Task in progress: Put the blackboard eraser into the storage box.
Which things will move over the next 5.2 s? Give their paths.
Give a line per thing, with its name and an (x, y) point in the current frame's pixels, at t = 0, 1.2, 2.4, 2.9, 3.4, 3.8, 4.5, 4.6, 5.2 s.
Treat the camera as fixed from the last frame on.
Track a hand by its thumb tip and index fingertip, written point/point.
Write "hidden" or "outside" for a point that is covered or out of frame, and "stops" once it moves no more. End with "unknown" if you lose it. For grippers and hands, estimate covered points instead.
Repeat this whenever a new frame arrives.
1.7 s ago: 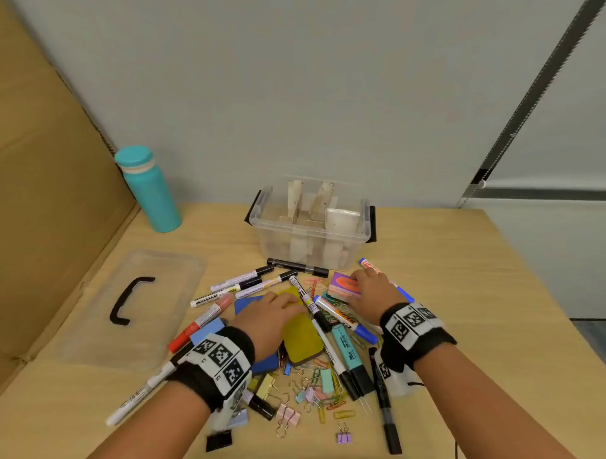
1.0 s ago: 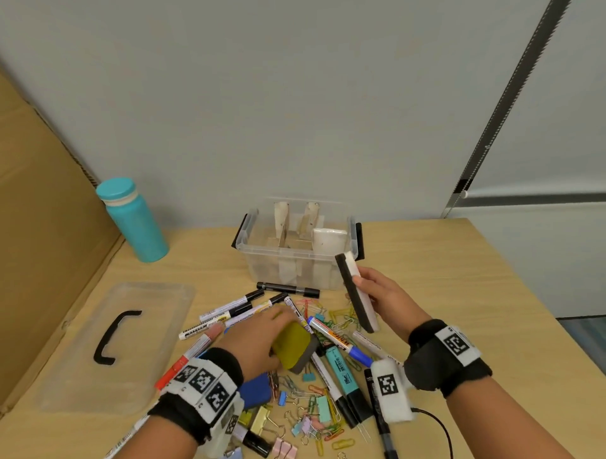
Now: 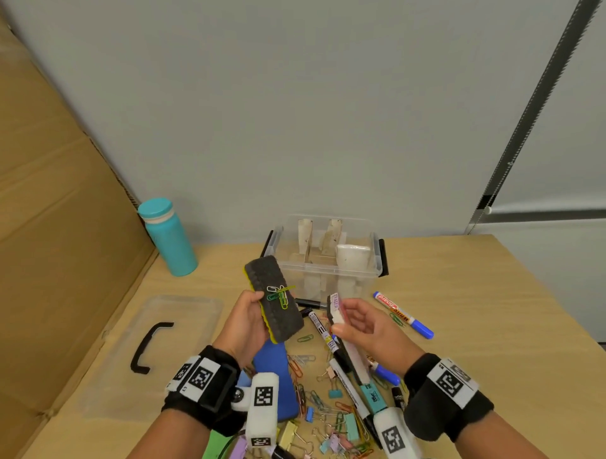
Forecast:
yellow blackboard eraser: (274, 299) (280, 311) (279, 313) (270, 309) (316, 336) (340, 346) (340, 330) (337, 331) (316, 346)
blackboard eraser with pink and white label: (343, 326) (312, 347) (330, 348) (328, 359) (336, 337) (351, 340) (350, 326) (347, 326) (328, 342)
blue blackboard eraser: (276, 374) (276, 374) (276, 374) (276, 374) (276, 374) (274, 382) (274, 354) (272, 340) (269, 328)
left hand: (261, 294)/(285, 289) (271, 301)/(298, 305) (271, 302)/(292, 302) (262, 300)/(281, 300) (323, 337)/(318, 323) (295, 334)/(278, 318) (277, 335)/(259, 312) (268, 323)/(257, 302) (254, 322)/(258, 282)
right hand: (333, 332)/(332, 306) (306, 368)/(296, 322) (328, 360)/(304, 331) (308, 361)/(295, 334) (307, 305)/(314, 289) (315, 312)/(325, 294) (325, 339)/(324, 306) (324, 342)/(320, 307) (296, 363)/(294, 313)

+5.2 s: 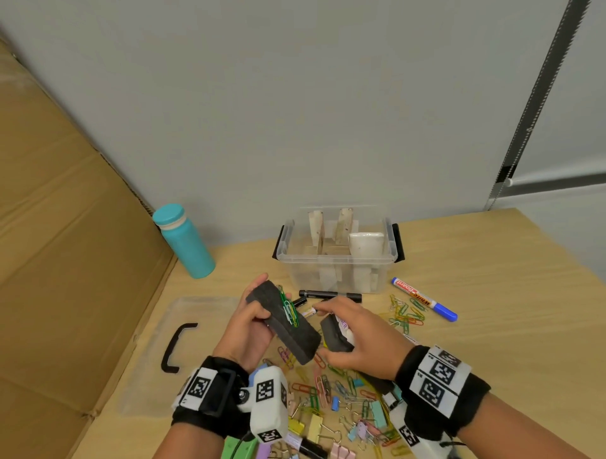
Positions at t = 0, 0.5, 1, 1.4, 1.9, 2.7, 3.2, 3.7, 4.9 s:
yellow blackboard eraser: (334, 337) (329, 355) (329, 356) (323, 354) (322, 349) (300, 355) (323, 333) (295, 333) (355, 309)
blackboard eraser with pink and white label: (347, 332) (340, 354) (339, 355) (333, 351) (331, 347) (309, 354) (333, 321) (312, 334) (371, 303)
blue blackboard eraser: (283, 322) (282, 315) (278, 317) (282, 320) (271, 323) (260, 330) (265, 334) (273, 338) (315, 236)
left hand: (271, 317)/(272, 277) (271, 312)/(271, 271) (266, 316)/(264, 278) (274, 319)/(271, 281) (259, 320)/(256, 283) (250, 323)/(254, 287) (273, 325)/(270, 284) (290, 334)/(301, 295) (312, 238)/(310, 228)
right hand: (316, 354)/(310, 305) (318, 383)/(303, 321) (323, 380)/(304, 327) (316, 377)/(291, 318) (316, 370)/(293, 319) (299, 369)/(277, 309) (293, 318)/(314, 288) (272, 307)/(290, 283) (340, 298)/(342, 280)

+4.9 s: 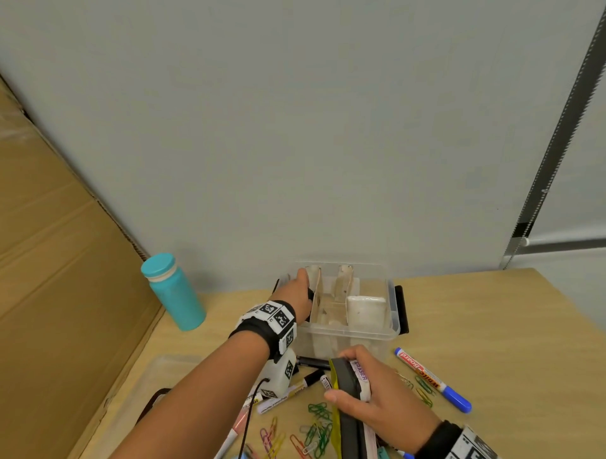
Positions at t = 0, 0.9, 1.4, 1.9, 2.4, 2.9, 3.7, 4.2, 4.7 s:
yellow blackboard eraser: (345, 409) (342, 406) (338, 406) (338, 394) (341, 394) (332, 371) (289, 269) (306, 295) (306, 296)
blackboard eraser with pink and white label: (364, 402) (361, 399) (357, 400) (356, 398) (359, 397) (358, 377) (354, 376) (354, 381) (357, 369)
blue blackboard eraser: (310, 297) (310, 300) (311, 306) (314, 304) (312, 306) (307, 313) (295, 329) stops
left hand: (307, 298)/(306, 287) (303, 297)/(299, 299) (307, 300)/(303, 305) (304, 308)/(300, 307) (304, 307)/(304, 309) (344, 309)/(335, 317) (292, 272)/(283, 267) (303, 296)/(301, 291) (304, 307)/(294, 322)
right hand: (327, 397)/(333, 365) (324, 411)/(332, 372) (317, 414)/(327, 374) (314, 413)/(325, 373) (316, 414)/(328, 371) (315, 398)/(336, 337) (317, 393)/(331, 352) (352, 393)/(348, 366) (359, 380)/(349, 350)

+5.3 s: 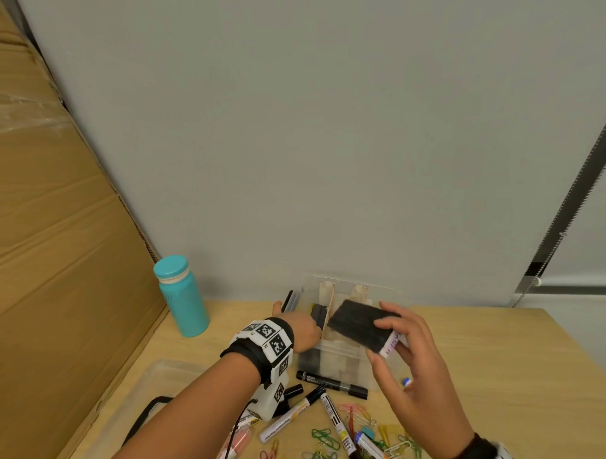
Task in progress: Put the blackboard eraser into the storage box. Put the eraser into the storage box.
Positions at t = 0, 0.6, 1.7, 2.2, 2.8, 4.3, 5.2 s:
yellow blackboard eraser: (318, 316) hidden hidden hidden (312, 329) (312, 329) hidden
blackboard eraser with pink and white label: (365, 326) (308, 296) hidden hidden (302, 326) (302, 326) hidden
small green eraser: hidden hidden hidden hidden hidden outside (304, 307)
small light blue eraser: hidden hidden hidden hidden outside (185, 420) (233, 381)
left hand: (311, 325)/(298, 341) (285, 311)/(296, 299) (286, 318)/(287, 299) (285, 320)/(289, 305) (267, 336)/(269, 310) (204, 421)/(205, 397) (244, 374)/(242, 351)
right hand: (367, 359)/(370, 328) (307, 304)/(302, 286) (300, 326)/(304, 326) (306, 331)/(310, 324) (326, 355)/(310, 345) outside (316, 302)/(315, 300)

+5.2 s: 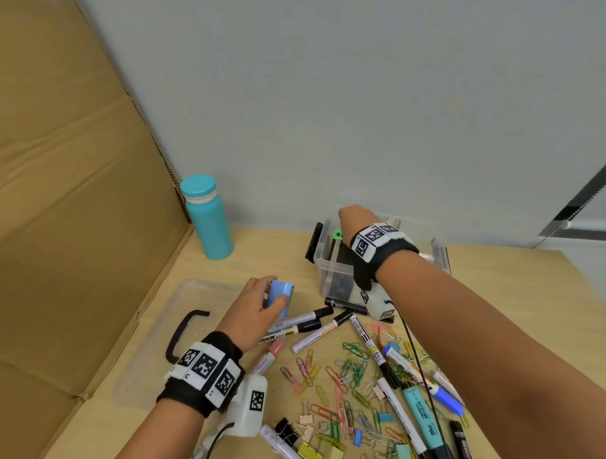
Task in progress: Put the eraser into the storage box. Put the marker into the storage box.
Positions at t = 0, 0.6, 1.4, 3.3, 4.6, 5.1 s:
small green eraser: (337, 236) (337, 249) hidden (341, 248) stops
small light blue eraser: (279, 297) (278, 306) (325, 254) (332, 266) (338, 269) (338, 269)
white marker with black cap and printed label: (373, 350) (373, 350) (373, 350) (373, 350) (366, 338) (385, 326)
left hand: (285, 292)/(279, 272) (283, 302)/(278, 281) (335, 264)/(325, 234) (326, 252)/(322, 230) (294, 318)/(298, 310) (281, 316)/(278, 306)
right hand: (350, 230)/(348, 229) (350, 244)/(348, 243) (334, 236)/(328, 250) (340, 260)/(340, 251) (367, 340)/(369, 330) (373, 331)/(379, 319)

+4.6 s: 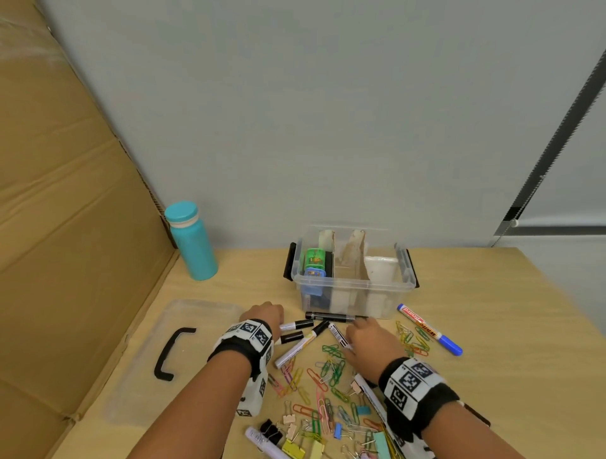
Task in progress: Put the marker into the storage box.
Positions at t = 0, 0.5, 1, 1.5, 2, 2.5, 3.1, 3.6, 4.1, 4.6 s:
white marker with black cap and printed label: (342, 339) (356, 324) (375, 264) (338, 253) (338, 275) stops
pair of white markers with black caps: (287, 332) (270, 328) (267, 330) (253, 325) (255, 324) (287, 306) (362, 242) (352, 273) stops
all-black marker: (335, 317) (335, 317) (335, 317) (335, 317) (330, 317) (337, 324) (371, 346) (372, 349) (393, 283) (353, 230)
left hand: (276, 328)/(280, 321) (262, 326)/(260, 317) (255, 334)/(257, 325) (242, 332)/(245, 332) (246, 335)/(250, 337) (282, 317)/(287, 317) (352, 249)/(348, 248) (322, 260)/(322, 265) (292, 349)/(292, 344) (288, 347)/(289, 341)
right hand: (341, 340)/(344, 332) (344, 329)/(349, 318) (382, 262)/(382, 252) (344, 252)/(341, 254) (344, 317)/(343, 321) (356, 325)/(350, 311) (380, 347)/(381, 342) (385, 352)/(386, 342) (405, 285)/(423, 250) (361, 226)/(366, 200)

